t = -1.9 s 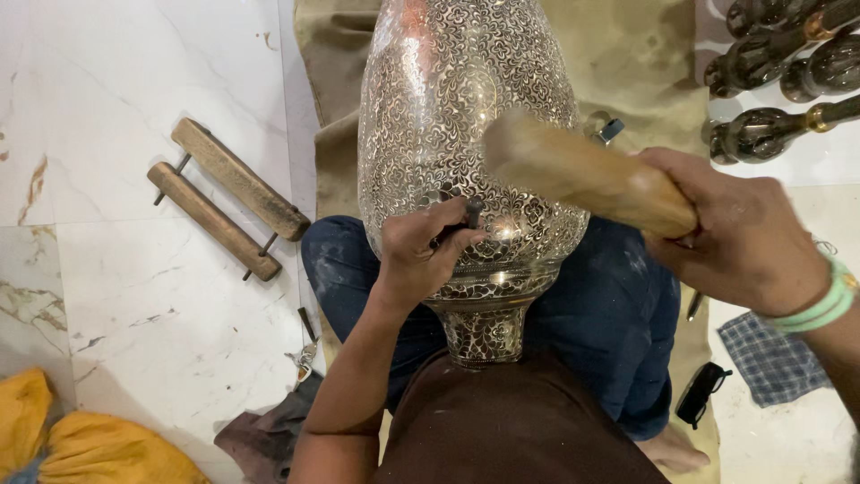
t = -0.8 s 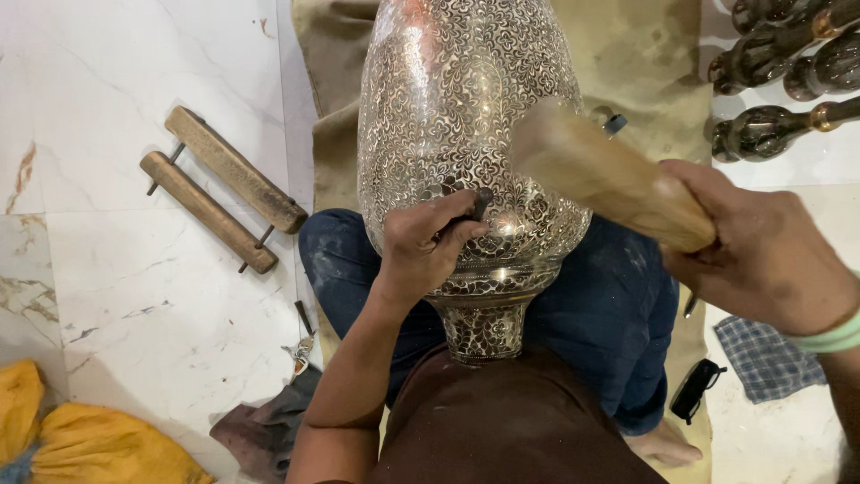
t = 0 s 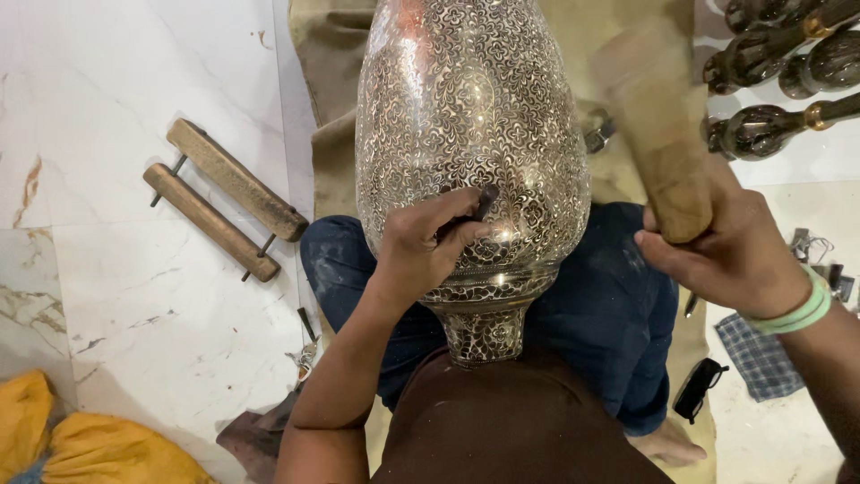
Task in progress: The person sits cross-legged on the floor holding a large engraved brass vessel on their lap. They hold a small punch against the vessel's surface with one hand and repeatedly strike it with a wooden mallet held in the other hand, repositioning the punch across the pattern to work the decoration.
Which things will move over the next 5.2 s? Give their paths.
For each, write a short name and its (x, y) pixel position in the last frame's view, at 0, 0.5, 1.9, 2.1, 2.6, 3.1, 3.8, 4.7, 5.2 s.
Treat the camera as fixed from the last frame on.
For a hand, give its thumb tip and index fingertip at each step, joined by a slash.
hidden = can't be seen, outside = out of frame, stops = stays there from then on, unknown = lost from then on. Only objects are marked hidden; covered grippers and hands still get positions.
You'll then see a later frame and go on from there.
wooden mallet stick: (658, 134) (609, 121) (599, 238) (594, 240) (608, 233) (560, 242) (562, 234) (565, 154) (602, 198)
small metal punch: (484, 200) (440, 229) hidden hidden hidden hidden hidden (456, 211) (451, 229)
left hand: (487, 231)/(479, 197) (466, 240)/(447, 223) (448, 243)/(430, 229) (447, 243)/(431, 228) (452, 243)/(436, 231) (456, 252)/(450, 241) (460, 239)/(449, 228) (474, 225)/(459, 212) (471, 229)/(449, 215)
right hand: (643, 243)/(643, 194) (637, 214)/(658, 128) (639, 238)/(567, 176) (632, 238)/(561, 179) (641, 242)/(573, 185) (608, 277)/(559, 177) (630, 271)/(583, 178) (635, 215)/(602, 124) (672, 209)/(622, 143)

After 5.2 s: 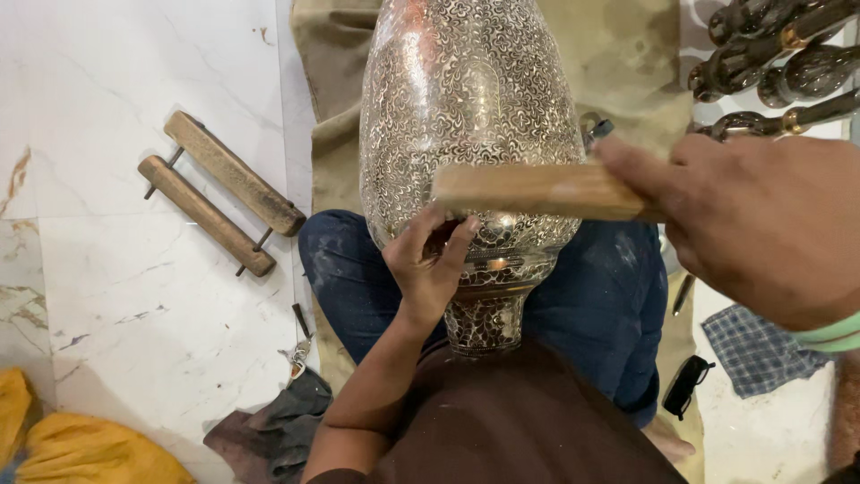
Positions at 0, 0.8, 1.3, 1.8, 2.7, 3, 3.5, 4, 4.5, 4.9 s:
wooden mallet stick: (598, 192) (561, 231) (553, 274) (572, 269) (582, 256) (583, 251) (572, 259) (572, 255) (518, 241) (572, 196)
small metal punch: (450, 223) (430, 237) (418, 245) (419, 244) hidden hidden hidden hidden hidden (411, 225)
left hand: (469, 224)/(449, 210) (443, 238)/(420, 230) (444, 254)/(408, 232) (439, 267)/(413, 235) (449, 266)/(415, 252) (436, 265)/(428, 223) (396, 275)/(436, 229) (462, 253)/(447, 236) (458, 247)/(434, 232) (446, 225)/(428, 219)
right hand: (665, 203)/(617, 140) (581, 241)/(515, 187) (571, 271)/(482, 216) (602, 273)/(514, 232) (618, 254)/(545, 205) (629, 258)/(561, 203) (636, 261)/(557, 210) (657, 258)/(572, 206) (616, 238)/(544, 179) (643, 249)/(634, 164)

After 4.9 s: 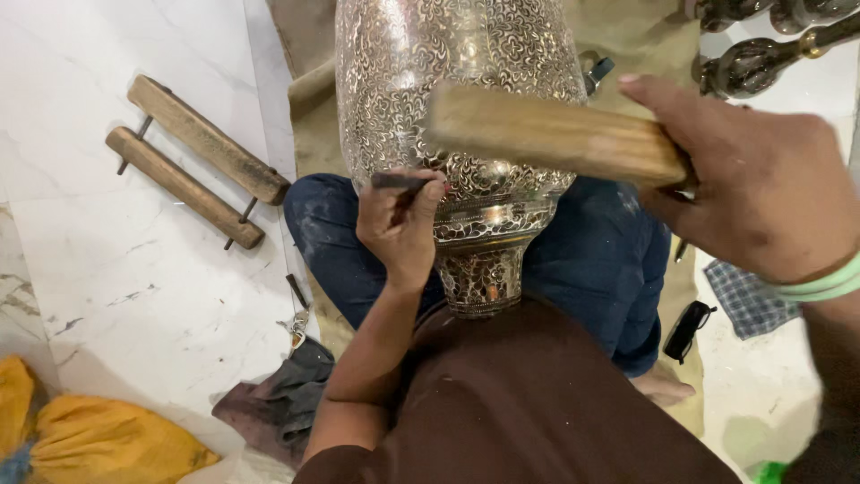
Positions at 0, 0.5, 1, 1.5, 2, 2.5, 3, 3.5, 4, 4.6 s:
wooden mallet stick: (571, 137) (648, 208) (663, 259) (614, 203) (579, 206) (670, 227) (623, 219) (619, 227) (598, 207) (567, 127)
small metal punch: (400, 181) (514, 170) (522, 190) (501, 170) (490, 176) (508, 173) (509, 176) (510, 180) (482, 155) (455, 159)
left hand: (437, 179)/(418, 175) (496, 192)/(518, 157) (488, 181)/(535, 169) (491, 188)/(499, 154) (496, 185)/(506, 159) (488, 185)/(500, 160) (493, 185)/(503, 160) (485, 182)/(505, 162) (482, 179)/(485, 152) (473, 165)/(451, 143)
right hand: (647, 190)/(639, 93) (583, 241)/(629, 216) (581, 270)/(634, 238) (585, 258)/(627, 218) (603, 261)/(651, 211) (602, 273)/(651, 218) (598, 276)/(638, 220) (594, 280)/(631, 227) (594, 273)/(633, 219) (640, 185)/(643, 111)

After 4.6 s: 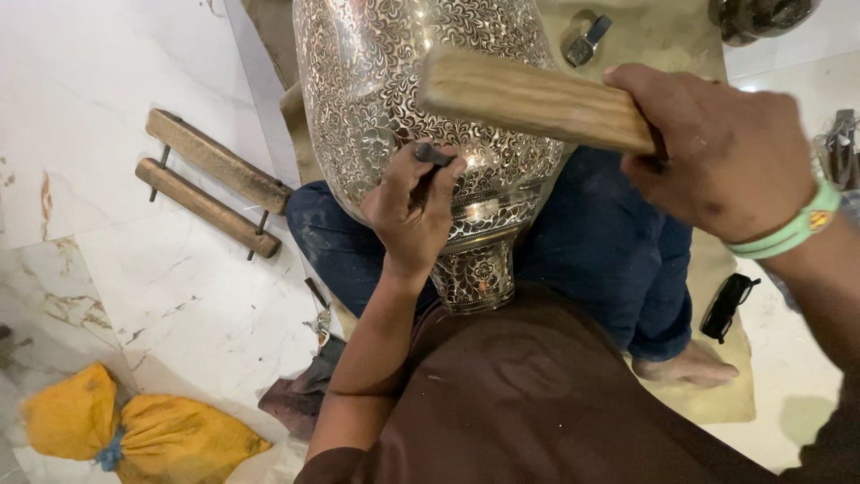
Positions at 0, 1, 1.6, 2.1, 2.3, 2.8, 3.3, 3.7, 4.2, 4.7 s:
wooden mallet stick: (551, 105) (524, 137) (560, 138) (562, 145) (568, 149) (565, 153) (593, 115) (560, 120) (607, 167) (575, 140)
small metal punch: (434, 156) hidden hidden hidden hidden hidden (445, 163) (443, 174) (443, 166) (443, 159)
left hand: (455, 159)/(426, 141) (443, 169)/(422, 166) (447, 172)/(426, 158) (445, 168)/(431, 153) (450, 173)/(429, 153) (452, 174)/(428, 159) (465, 176)/(443, 155) (456, 178)/(443, 165) (454, 173)/(439, 152) (461, 174)/(441, 149)
right hand: (640, 157)/(629, 77) (643, 171)/(565, 80) (671, 169)/(597, 79) (659, 178)/(599, 83) (681, 181)/(606, 87) (686, 169)/(604, 73) (678, 165)/(655, 75) (625, 184)/(629, 104) (640, 195)/(621, 104) (661, 199)/(626, 111)

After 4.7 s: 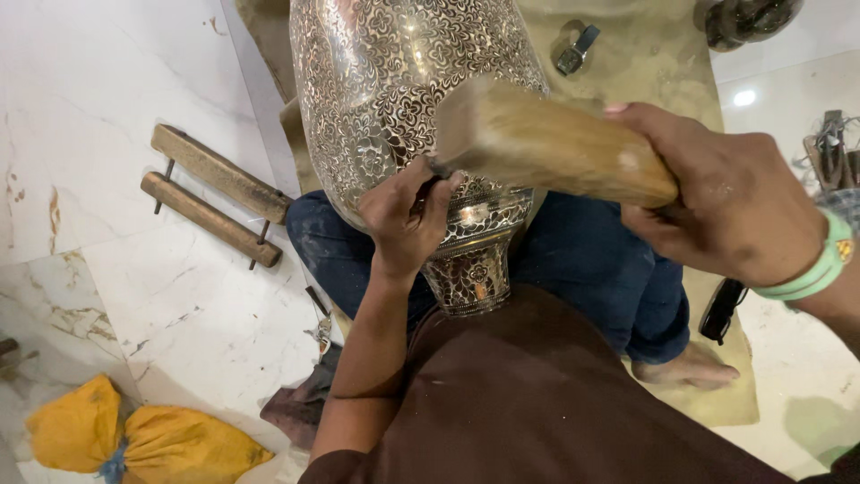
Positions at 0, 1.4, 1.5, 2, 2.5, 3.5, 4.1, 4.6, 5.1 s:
wooden mallet stick: (564, 145) (564, 161) (571, 162) (544, 139) (574, 172) (544, 119) (530, 122) (528, 132) (523, 141)
small metal punch: (437, 167) (443, 174) (447, 168) (449, 168) (490, 161) (473, 151) (472, 147) (473, 152) (466, 160)
left hand: (455, 181)/(435, 157) (461, 177)/(443, 156) (460, 178)/(444, 160) (464, 178)/(445, 165) (477, 183)/(479, 155) (477, 167)/(469, 143) (473, 165)/(467, 140) (474, 165)/(465, 144) (476, 166)/(474, 141)
right hand: (650, 201)/(612, 116) (631, 212)/(617, 116) (654, 209)/(614, 122) (610, 191)/(596, 109) (603, 219)/(625, 151) (598, 177)/(605, 108) (605, 190)/(583, 116) (603, 192)/(593, 115) (607, 193)/(597, 116)

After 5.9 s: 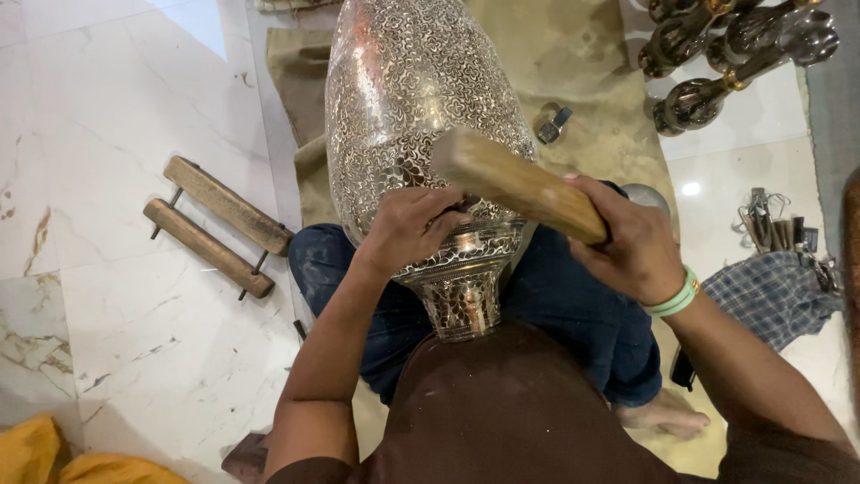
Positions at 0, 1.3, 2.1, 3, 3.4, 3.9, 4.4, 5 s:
wooden mallet stick: (524, 186) (546, 268) (536, 277) (536, 277) (534, 277) (572, 236) (568, 228) (553, 214)
small metal punch: (466, 202) (299, 204) (323, 220) (314, 218) (390, 192) (485, 203) (490, 203) (479, 198)
wristwatch with dark strap: (554, 126) (554, 126) (591, 112) (674, 171) (663, 178) stops
left hand: (468, 218)/(461, 198) (314, 192)/(293, 174) (340, 198)/(316, 181) (330, 195)/(311, 178) (413, 212)/(401, 194) (474, 220)/(485, 189) (476, 217)/(487, 195) (470, 218)/(478, 190)
right hand: (569, 242)/(573, 180) (520, 229)/(522, 220) (549, 96)/(554, 72) (663, 144)/(735, 90) (495, 242)/(505, 237) (559, 230)/(564, 187) (569, 284)/(589, 234) (572, 269)/(585, 212)

